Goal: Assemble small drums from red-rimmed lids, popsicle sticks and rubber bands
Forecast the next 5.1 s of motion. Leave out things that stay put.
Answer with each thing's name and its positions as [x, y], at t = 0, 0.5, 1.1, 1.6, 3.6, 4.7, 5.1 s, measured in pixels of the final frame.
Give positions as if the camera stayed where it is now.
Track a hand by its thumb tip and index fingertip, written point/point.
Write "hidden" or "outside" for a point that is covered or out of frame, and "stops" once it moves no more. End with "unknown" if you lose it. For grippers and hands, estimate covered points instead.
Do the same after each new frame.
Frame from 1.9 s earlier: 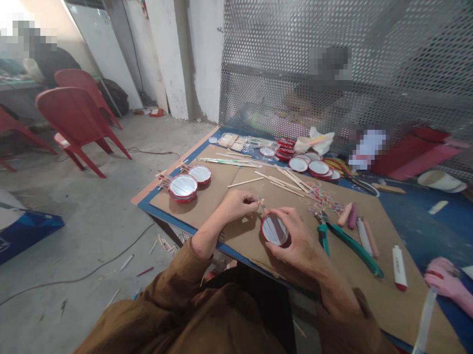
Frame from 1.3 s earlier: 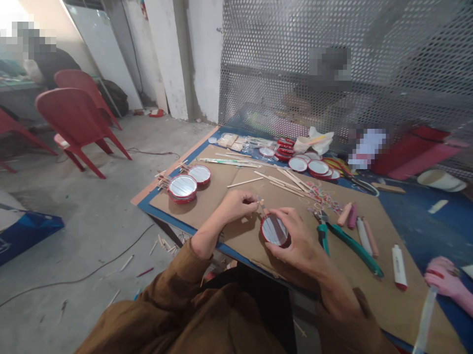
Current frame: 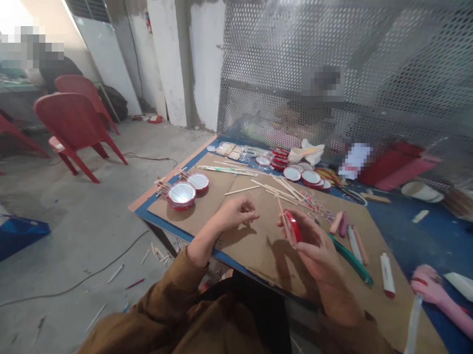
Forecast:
red-rimmed drum with stick handle: [291, 227] [243, 187] [201, 178] stops
left hand: [258, 216]/[254, 211] [256, 217]/[259, 217] [249, 232]/[259, 229] [256, 228]/[256, 232] [255, 217]/[253, 223] [257, 213]/[250, 226] [256, 210]/[254, 215]
right hand: [290, 236]/[283, 209] [244, 198]/[245, 172] [205, 188]/[194, 168] [302, 197]/[296, 194] [284, 197]/[286, 192] unknown

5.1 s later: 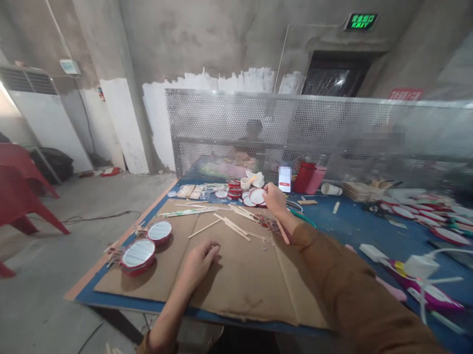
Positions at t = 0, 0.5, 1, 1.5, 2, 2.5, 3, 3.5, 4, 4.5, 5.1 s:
red-rimmed white lid: [266, 193] [220, 241] [218, 246] [223, 261] [224, 265] [222, 253] [216, 244] [213, 240] [218, 248] [219, 241] [218, 240]
left hand: [219, 245]/[219, 250] [216, 244]/[212, 238] [214, 246]/[217, 241] [216, 250]/[218, 239] [217, 253]/[217, 255] [214, 244]/[212, 249] [207, 241]/[207, 243] [204, 241]/[203, 241] [211, 246]/[210, 244] [211, 242]/[210, 240] [209, 241]/[210, 238]
right hand: [266, 192]/[264, 189] [229, 233]/[226, 232] [218, 246]/[218, 250] [222, 235]/[223, 239] [222, 234]/[225, 238] [227, 235]/[229, 241] [226, 263]/[227, 268] [222, 248]/[225, 250] [219, 239]/[216, 239] stops

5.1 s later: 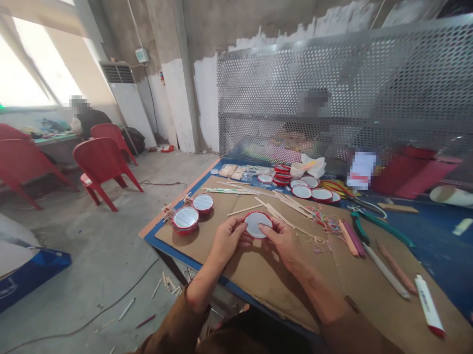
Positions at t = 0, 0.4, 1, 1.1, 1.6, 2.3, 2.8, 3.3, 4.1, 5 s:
red-rimmed white lid: [258, 225] [256, 232] [257, 232] [257, 233] [262, 229] [253, 239] [248, 237] [251, 246] [250, 247] [248, 242]
thin rubber band: hidden hidden hidden hidden hidden [306, 236] [278, 221] [255, 227] [254, 231] [247, 238]
left hand: [249, 224]/[249, 221] [248, 227]/[250, 225] [247, 227]/[251, 226] [247, 227]/[251, 225] [247, 220]/[250, 224] [248, 228]/[248, 226] [240, 226]/[250, 222] [250, 230]/[255, 223] [248, 232]/[254, 233] [243, 228]/[248, 230]
right hand: [258, 224]/[258, 225] [260, 228]/[260, 222] [260, 228]/[266, 223] [261, 228]/[265, 220] [266, 219]/[267, 221] [309, 235]/[311, 240] [278, 220]/[279, 225] [257, 224]/[261, 231] [256, 230]/[259, 236] [250, 243]/[252, 250]

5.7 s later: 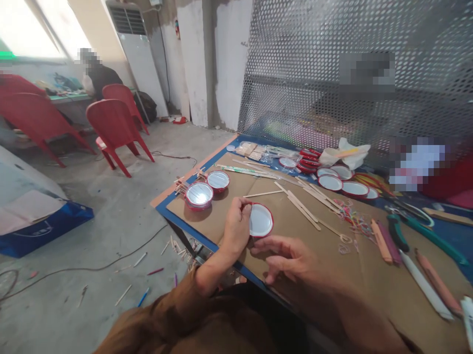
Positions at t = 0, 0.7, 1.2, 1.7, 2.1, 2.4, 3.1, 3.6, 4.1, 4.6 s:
red-rimmed white lid: [259, 221] [266, 227] [271, 225] [270, 228] [270, 232] [270, 232] [269, 235] [268, 237] [270, 228] [267, 232]
left hand: [247, 205]/[251, 205] [255, 210]/[260, 210] [261, 206]/[263, 210] [269, 218]/[267, 208] [269, 221]/[269, 217] [266, 221]/[268, 218] [263, 222]/[267, 219] [261, 223]/[265, 221] [258, 207]/[260, 206] [272, 220]/[264, 218]
right hand: [264, 262]/[251, 250] [282, 216]/[280, 215] [279, 220]/[278, 222] [277, 223]/[276, 225] [276, 228]/[278, 231] [275, 227]/[276, 231] [273, 226]/[273, 230] [272, 227]/[272, 232] [278, 222]/[279, 225] [314, 211]/[309, 215]

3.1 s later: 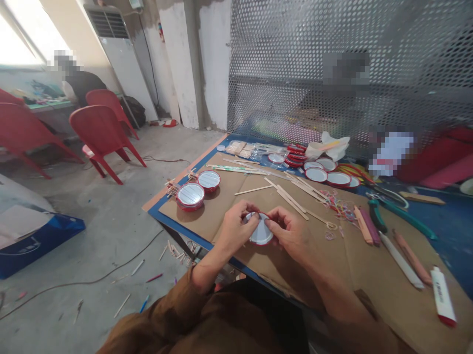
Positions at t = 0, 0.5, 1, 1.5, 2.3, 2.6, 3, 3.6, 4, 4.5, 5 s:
thin rubber band: hidden hidden hidden hidden hidden hidden hidden [311, 209] [300, 198] [259, 212] [262, 212]
left hand: [254, 216]/[258, 213] [253, 218]/[255, 216] [248, 203]/[250, 202] [262, 214]/[255, 213] [258, 211]/[253, 212] [258, 211]/[253, 213] [261, 213]/[256, 215] [260, 212]/[254, 214] [259, 212]/[255, 214] [258, 216]/[261, 210] [257, 216]/[258, 216]
right hand: [263, 219]/[264, 223] [263, 220]/[263, 225] [268, 215]/[269, 218] [301, 202]/[297, 207] [335, 198]/[330, 204] [329, 190]/[329, 191] [323, 196]/[323, 202] [318, 206]/[313, 207] [299, 198]/[295, 202] [259, 210]/[261, 214] [267, 203]/[269, 209]

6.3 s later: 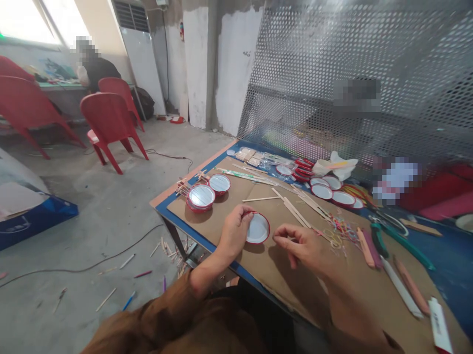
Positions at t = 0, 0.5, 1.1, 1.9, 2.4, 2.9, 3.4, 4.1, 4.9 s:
red-rimmed white lid: [256, 228] [254, 225] [253, 222] [256, 230] [259, 228] [261, 237] [260, 239] [268, 225] [269, 228]
thin rubber band: [268, 233] [252, 237] hidden hidden hidden hidden hidden hidden hidden
left hand: [251, 215]/[254, 214] [246, 211]/[248, 210] [246, 211]/[247, 209] [252, 218]/[258, 217] [255, 217]/[255, 213] [258, 222]/[260, 222] [258, 224]/[259, 224] [252, 210]/[253, 209] [260, 221]/[255, 218]
right hand: [272, 236]/[274, 243] [253, 247]/[252, 249] [275, 217]/[277, 217] [261, 226]/[254, 224] [268, 220]/[265, 215] [265, 234]/[263, 223] [264, 237]/[268, 229] [275, 219]/[279, 211] [275, 220]/[272, 209]

